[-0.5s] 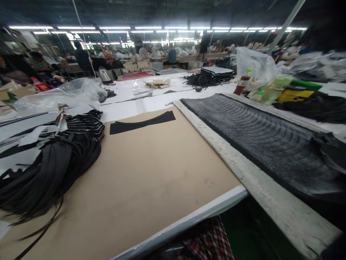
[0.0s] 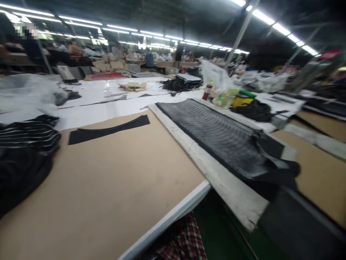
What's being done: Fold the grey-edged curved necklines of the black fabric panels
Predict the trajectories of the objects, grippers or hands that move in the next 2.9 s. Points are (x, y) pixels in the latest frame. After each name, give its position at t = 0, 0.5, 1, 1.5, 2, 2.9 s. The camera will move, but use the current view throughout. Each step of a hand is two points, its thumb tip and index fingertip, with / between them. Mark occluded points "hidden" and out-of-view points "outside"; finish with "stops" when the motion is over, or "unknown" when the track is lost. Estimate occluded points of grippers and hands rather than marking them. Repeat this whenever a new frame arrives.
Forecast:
black fabric panel with grey curved edge: hidden hidden (303, 176) (304, 175) (293, 177) (294, 177)

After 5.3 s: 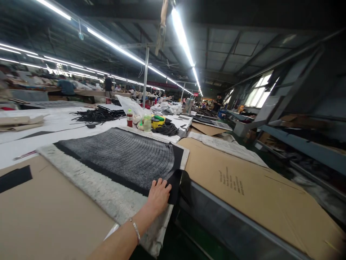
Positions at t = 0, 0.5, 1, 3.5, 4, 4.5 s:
left hand: (167, 193)/(171, 190) (127, 194)/(132, 193) unknown

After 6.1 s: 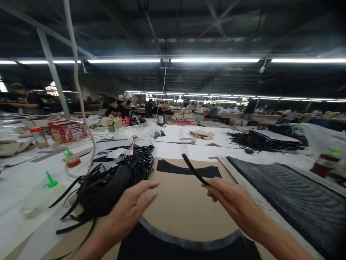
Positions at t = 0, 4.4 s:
narrow black tape strip: (196, 172) outside
left hand: (153, 191)/(156, 183) (152, 231)/(146, 241)
right hand: (210, 187)/(208, 196) outside

